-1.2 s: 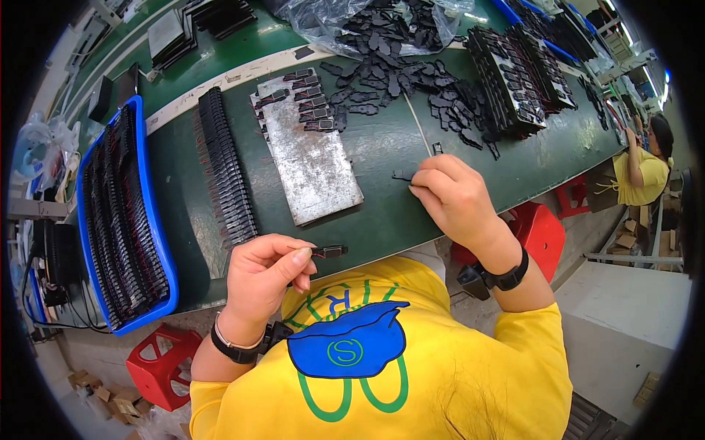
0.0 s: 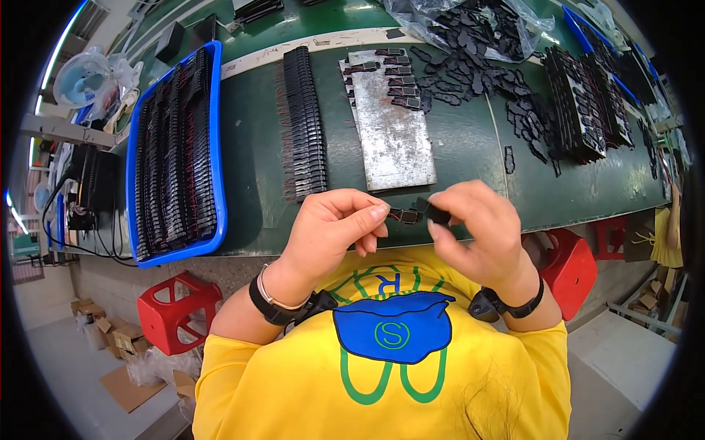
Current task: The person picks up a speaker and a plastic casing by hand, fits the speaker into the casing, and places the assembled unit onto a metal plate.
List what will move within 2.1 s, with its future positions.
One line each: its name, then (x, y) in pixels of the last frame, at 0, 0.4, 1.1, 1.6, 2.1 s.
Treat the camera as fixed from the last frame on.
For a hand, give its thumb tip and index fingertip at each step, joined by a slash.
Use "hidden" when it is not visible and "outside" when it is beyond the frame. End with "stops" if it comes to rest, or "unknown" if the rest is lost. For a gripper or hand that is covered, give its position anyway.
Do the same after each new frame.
small black speaker with wires: (409, 217) (400, 221) (397, 225) (394, 232) (395, 237)
flat black plastic casing: (434, 212) (407, 223) (402, 224) (400, 231) (399, 237)
left hand: (376, 208)/(384, 210) (379, 210)/(393, 213) (388, 226)/(396, 221) (382, 243)/(381, 227) (387, 251)/(385, 232)
right hand: (442, 219)/(440, 196) (422, 233)/(418, 213) (418, 232)/(412, 213) (405, 247)/(405, 218) (407, 247)/(410, 234)

